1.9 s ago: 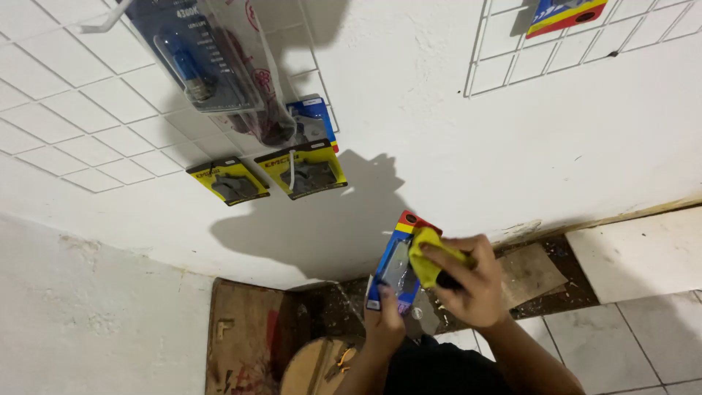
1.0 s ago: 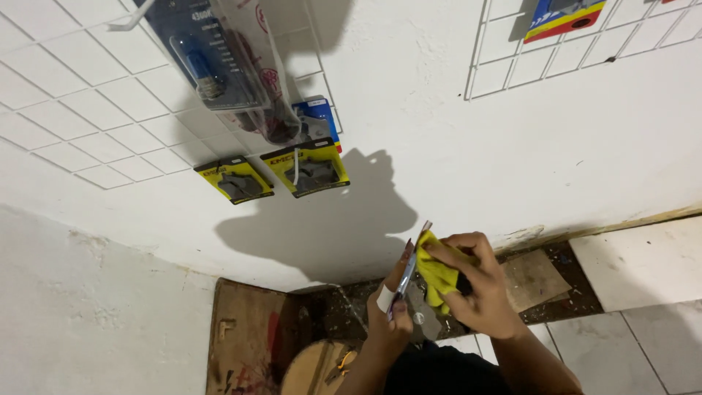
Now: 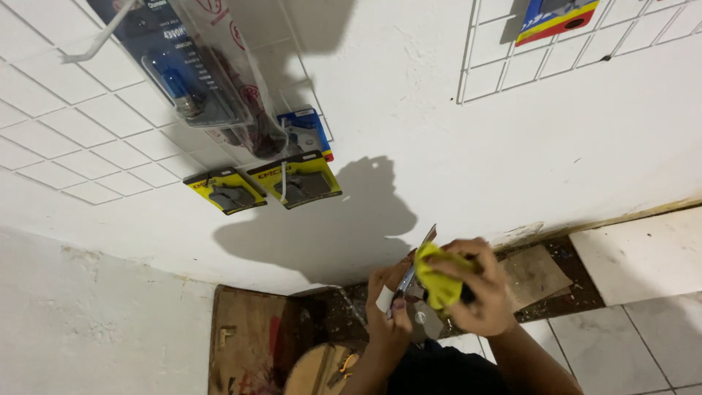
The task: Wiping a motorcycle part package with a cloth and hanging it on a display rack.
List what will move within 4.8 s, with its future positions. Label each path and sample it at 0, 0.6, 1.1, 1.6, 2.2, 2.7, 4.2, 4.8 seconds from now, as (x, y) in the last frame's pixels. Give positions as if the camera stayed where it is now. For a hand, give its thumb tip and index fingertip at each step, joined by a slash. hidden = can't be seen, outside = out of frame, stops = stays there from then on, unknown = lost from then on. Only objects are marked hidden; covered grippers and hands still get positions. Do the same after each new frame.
yellow cleaning cloth: (439, 275) (459, 302) (434, 294) (414, 298) (454, 289) (421, 298) (419, 291) (421, 289)
blue brake pad package: (410, 270) (412, 267) (407, 270) (399, 264) (384, 253) (385, 251) (402, 262) (404, 264)
left hand: (400, 293)/(409, 262) (419, 296)/(415, 263) (395, 310)/(404, 264) (377, 294)/(391, 286) (395, 283)/(349, 274) (405, 289)/(351, 280) (401, 311)/(373, 291) (396, 304)/(369, 288)
right hand: (430, 290)/(429, 266) (452, 283)/(436, 272) (433, 300)/(425, 272) (412, 313)/(411, 283) (449, 292)/(448, 265) (419, 315)/(413, 288) (415, 308)/(411, 283) (418, 306)/(415, 279)

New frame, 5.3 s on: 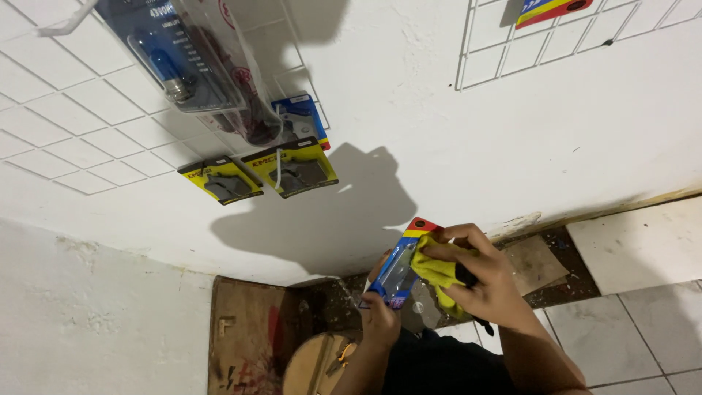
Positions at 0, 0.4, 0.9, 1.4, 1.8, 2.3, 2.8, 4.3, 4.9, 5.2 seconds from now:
yellow cleaning cloth: (438, 269) (420, 291) (417, 289) (415, 286) (413, 285) (426, 290) (439, 256) (406, 294) (433, 254) (429, 256)
blue brake pad package: (400, 266) (399, 262) (396, 256) (393, 255) (396, 252) (396, 258) (385, 264) (374, 258) (391, 283) (387, 279)
left hand: (380, 295)/(377, 280) (376, 295)/(380, 284) (376, 295)/(381, 261) (380, 289)/(383, 249) (384, 295)/(389, 287) (368, 284)/(378, 274) (385, 300)/(346, 285) (388, 294)/(329, 284) (372, 297)/(389, 274) (371, 295)/(380, 294)
right hand: (435, 280)/(427, 248) (419, 303)/(411, 282) (406, 306)/(403, 285) (403, 303)/(401, 278) (407, 306)/(400, 279) (426, 304)/(412, 287) (437, 272)/(436, 241) (395, 300)/(401, 282) (425, 266)/(429, 246) (420, 272)/(422, 251)

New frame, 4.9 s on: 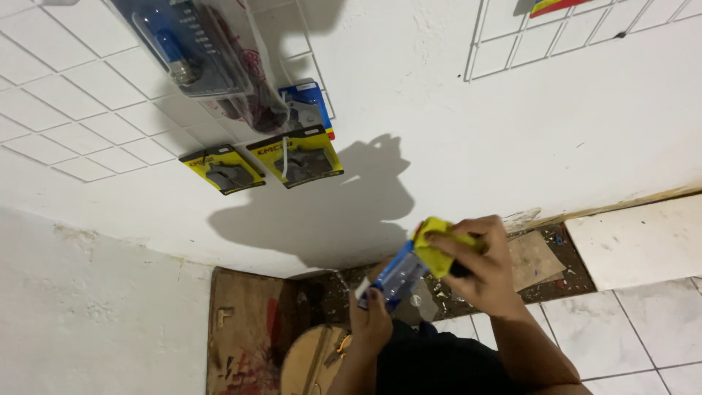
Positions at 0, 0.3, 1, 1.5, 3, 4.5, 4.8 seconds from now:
yellow cleaning cloth: (438, 246) (434, 248) (445, 238) (462, 285) (443, 249) (416, 260) (430, 246)
blue brake pad package: (395, 274) (391, 270) (406, 281) (423, 304) (407, 265) (405, 254) (405, 260)
left hand: (376, 287)/(393, 266) (374, 285)/(383, 285) (388, 288)/(394, 287) (403, 273)/(395, 309) (403, 278)/(398, 265) (409, 284)/(409, 265) (410, 279)/(410, 258)
right hand: (429, 258)/(434, 238) (424, 264)/(427, 243) (440, 250)/(446, 225) (442, 272)/(417, 262) (439, 261)/(435, 228) (420, 280)/(416, 246) (431, 262)/(429, 229)

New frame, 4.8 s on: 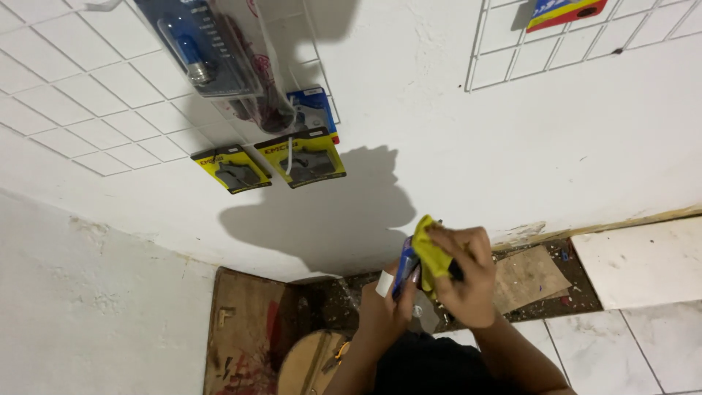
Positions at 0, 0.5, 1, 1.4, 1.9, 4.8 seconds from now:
yellow cleaning cloth: (431, 252) (415, 258) (406, 261) (434, 257) (395, 259) hidden
blue brake pad package: (407, 267) (395, 250) (368, 233) (377, 253) (362, 248) outside
left hand: (411, 285)/(412, 264) (392, 271)/(388, 261) (361, 250)/(361, 239) (365, 263)/(365, 252) (351, 263)/(350, 251) outside
right hand: (432, 269)/(431, 236) (415, 276)/(415, 246) (408, 276)/(408, 247) (434, 252)/(434, 230) (396, 272)/(394, 244) unknown

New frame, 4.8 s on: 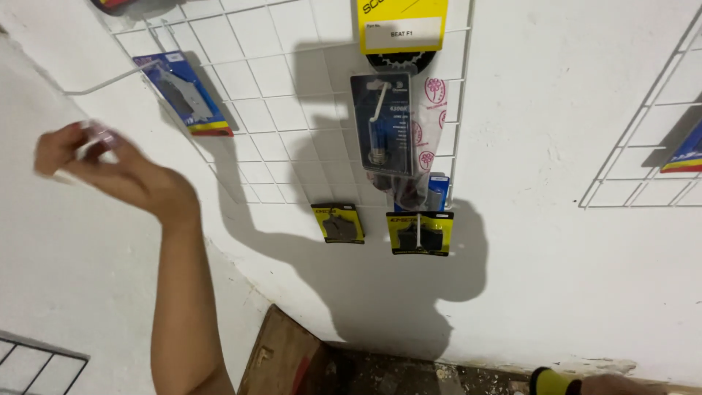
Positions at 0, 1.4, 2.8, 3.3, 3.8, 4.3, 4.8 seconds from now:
yellow cleaning cloth: hidden hidden outside (552, 373) (498, 343) (480, 360) (459, 382)
blue brake pad package: hidden hidden hidden (364, 273) (473, 360) (456, 347) (448, 341)

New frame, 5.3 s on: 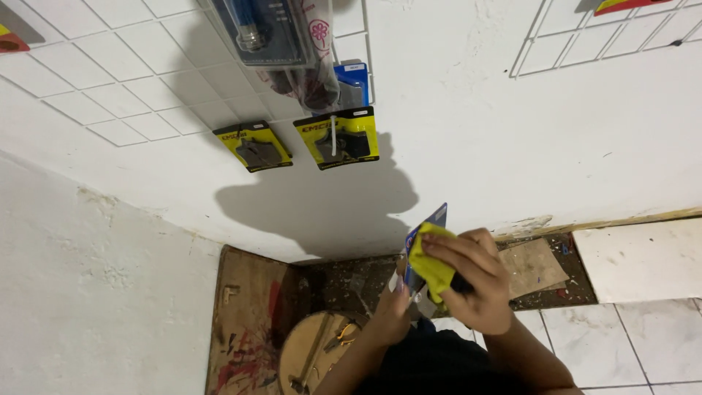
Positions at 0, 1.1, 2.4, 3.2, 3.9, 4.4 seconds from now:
yellow cleaning cloth: (433, 261) (431, 276) (425, 280) (449, 250) (438, 258) (464, 239)
blue brake pad package: (422, 250) (407, 245) (418, 249) (412, 262) (412, 261) (429, 260)
left hand: (412, 292)/(419, 260) (398, 284)/(397, 264) (407, 284)/(420, 266) (398, 293)/(402, 269) (409, 296)/(408, 271) (422, 286)/(424, 267)
right hand: (427, 284)/(424, 255) (433, 291)/(422, 264) (428, 292)/(423, 270) (443, 281)/(440, 248) (440, 282)/(434, 250) (460, 249)/(458, 220)

